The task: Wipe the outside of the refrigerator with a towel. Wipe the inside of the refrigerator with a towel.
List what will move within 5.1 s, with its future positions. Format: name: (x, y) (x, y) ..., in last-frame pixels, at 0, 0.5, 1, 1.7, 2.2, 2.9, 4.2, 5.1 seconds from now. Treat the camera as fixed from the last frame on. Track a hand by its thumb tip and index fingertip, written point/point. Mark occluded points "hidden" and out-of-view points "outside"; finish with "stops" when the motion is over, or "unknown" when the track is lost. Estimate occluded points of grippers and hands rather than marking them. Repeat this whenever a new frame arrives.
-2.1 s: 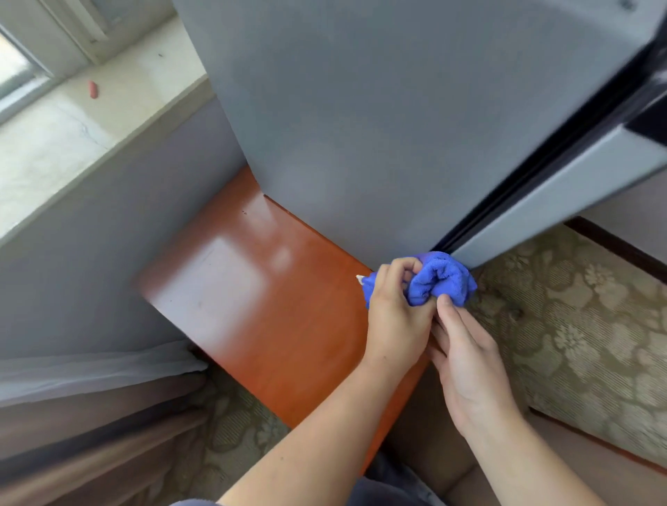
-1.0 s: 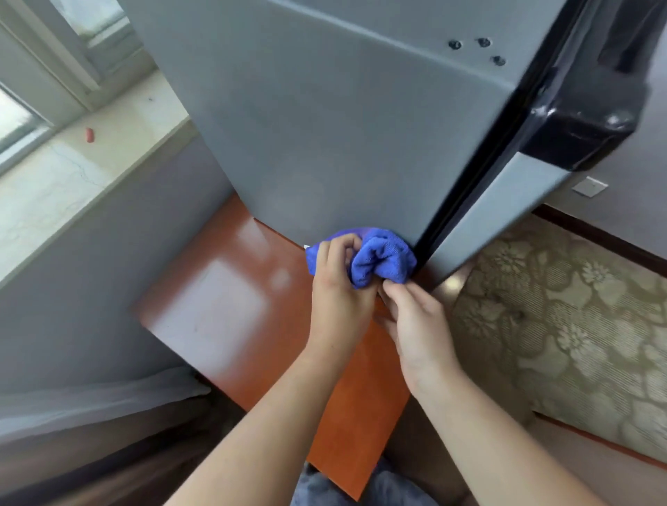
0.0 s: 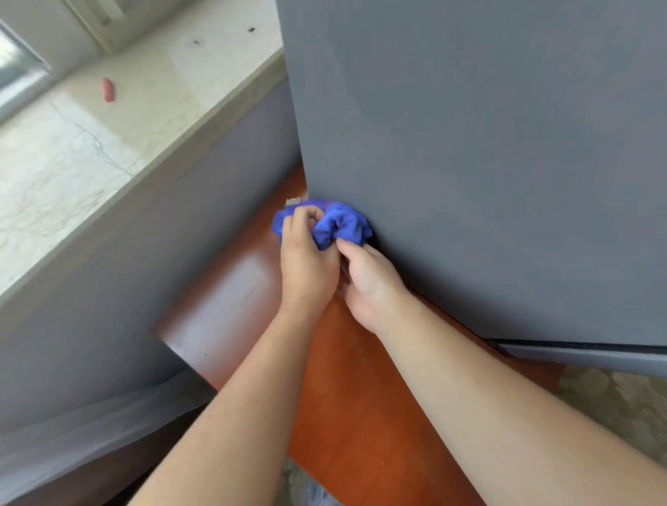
blue towel: (331, 223) (327, 131) outside hidden hidden hidden hidden hidden
mini fridge door: (594, 357) (594, 357) (594, 357) (594, 357) (594, 357) (594, 357) outside outside
left hand: (335, 241)/(326, 227) (340, 157)/(319, 118) unknown
right hand: (336, 245)/(323, 235) (347, 165)/(313, 160) outside unknown

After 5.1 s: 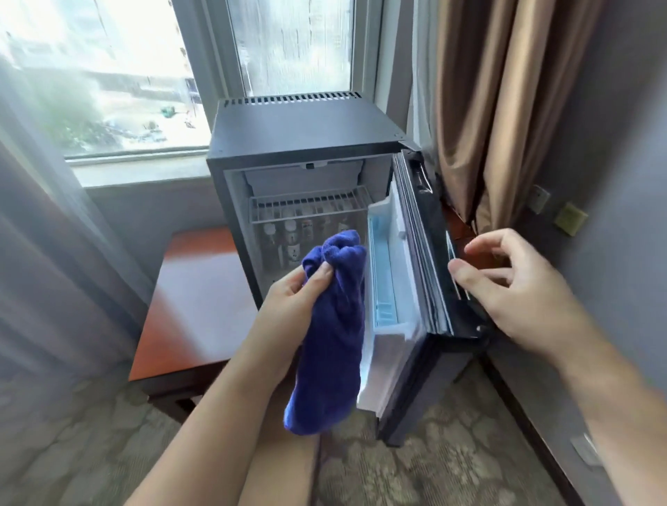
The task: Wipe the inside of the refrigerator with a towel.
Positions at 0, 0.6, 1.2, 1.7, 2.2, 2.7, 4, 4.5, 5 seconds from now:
blue towel: (331, 329) (386, 277) (412, 218) (484, 231) (408, 208) (513, 214) (554, 253) (652, 266) (567, 257)
mini fridge door: (417, 303) (457, 308) (484, 297) (499, 292) (483, 292) (502, 291) (468, 270) (472, 267) (474, 267)
left hand: (333, 266)/(349, 271) (387, 215)/(395, 227) (405, 169)/(400, 168) (482, 212)/(475, 194) (398, 163)/(396, 166) (515, 223)/(509, 210) (549, 220)/(542, 214) (656, 274)/(642, 262) (574, 243)/(566, 237)
right hand: (443, 266)/(458, 248) (458, 232)/(440, 201) (490, 191)/(466, 185) (519, 185)/(504, 187) (514, 185)/(496, 191) (528, 178)/(510, 183) (620, 213)/(584, 214) (631, 213)/(584, 208) (627, 212)/(587, 212)

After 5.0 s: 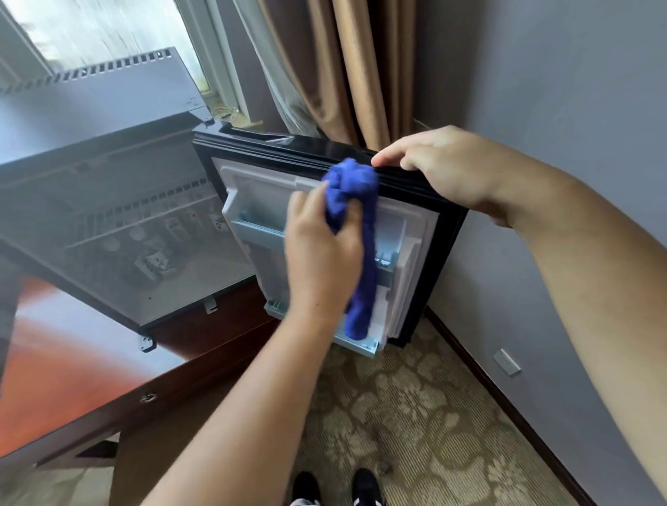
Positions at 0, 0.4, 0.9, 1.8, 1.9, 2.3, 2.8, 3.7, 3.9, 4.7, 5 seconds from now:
blue towel: (362, 224) (397, 263) (267, 267) (314, 277) (354, 294) (293, 282) (283, 264) (295, 273) (323, 303) (392, 216) (408, 244)
mini fridge door: (328, 238) (319, 239) (323, 250) (318, 255) (315, 249) (315, 250) (316, 245) (321, 247) (319, 242) (321, 232) (334, 231)
left hand: (363, 207)/(358, 200) (370, 229)/(366, 218) (233, 213)/(239, 230) (297, 225)/(292, 244) (339, 239)/(333, 257) (260, 220)/(261, 240) (268, 213)/(257, 228) (306, 218)/(299, 230) (347, 237)/(332, 250) (387, 222)/(383, 182) (408, 252)/(412, 229)
right hand: (406, 157)/(369, 166) (405, 152)/(369, 163) (390, 162)/(360, 173) (345, 178)/(337, 168) (347, 178)/(338, 168) (346, 181)/(336, 168) (344, 180)/(337, 168) (343, 176)/(338, 165) (345, 173)/(340, 163) (426, 143)/(386, 147) (448, 164)/(400, 168)

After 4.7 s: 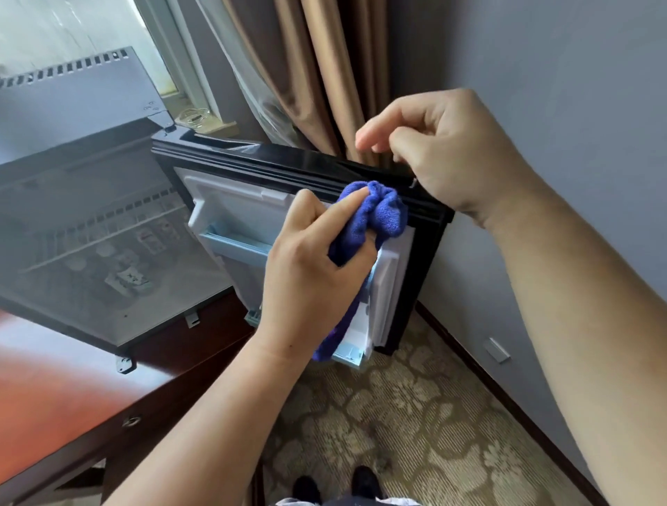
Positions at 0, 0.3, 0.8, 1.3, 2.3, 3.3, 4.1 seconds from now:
blue towel: (372, 224) (390, 250) (424, 228) (429, 277) (417, 266) (423, 221) (402, 342)
mini fridge door: (297, 245) (311, 243) (312, 245) (310, 248) (309, 238) (309, 228) (322, 238)
left hand: (366, 231)/(360, 187) (391, 260)/(394, 234) (426, 242)/(415, 203) (427, 284)/(423, 270) (356, 254)/(353, 254) (363, 245)/(358, 246) (363, 245)/(361, 247)
right hand: (403, 144)/(361, 150) (428, 165)/(377, 171) (436, 165)/(386, 169) (436, 181)/(398, 183) (414, 270)/(431, 251) (427, 229)/(440, 217) (404, 328)/(408, 318)

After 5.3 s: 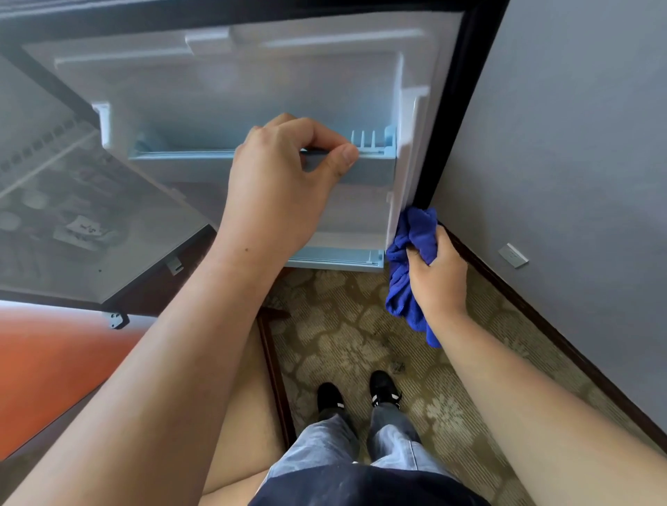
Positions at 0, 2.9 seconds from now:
mini fridge door: (281, 141) (246, 146)
left hand: (351, 143)/(348, 149) (265, 151)/(276, 148)

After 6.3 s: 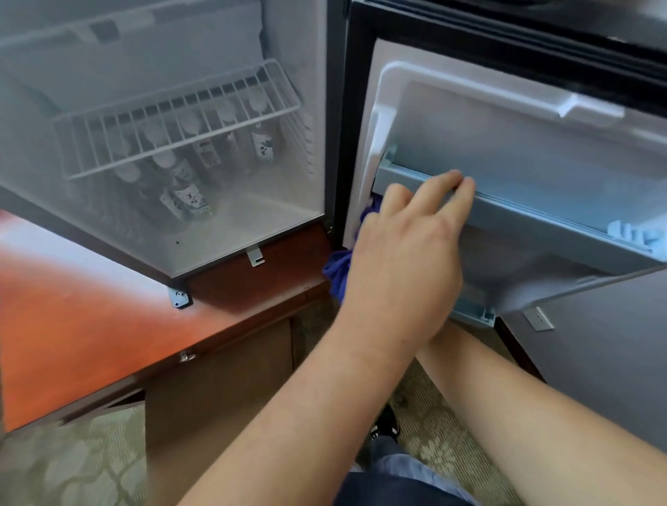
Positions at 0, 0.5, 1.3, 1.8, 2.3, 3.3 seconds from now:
blue towel: hidden hidden (454, 274) (471, 266) (489, 254) (469, 296)
mini fridge door: (500, 198) (496, 199) (552, 193) (547, 168) (554, 160) (559, 154)
left hand: (440, 233)/(466, 174) (440, 253)/(457, 176) (446, 244)/(477, 172) (452, 221)/(489, 163) (458, 217)/(495, 157) (489, 273)/(428, 217)

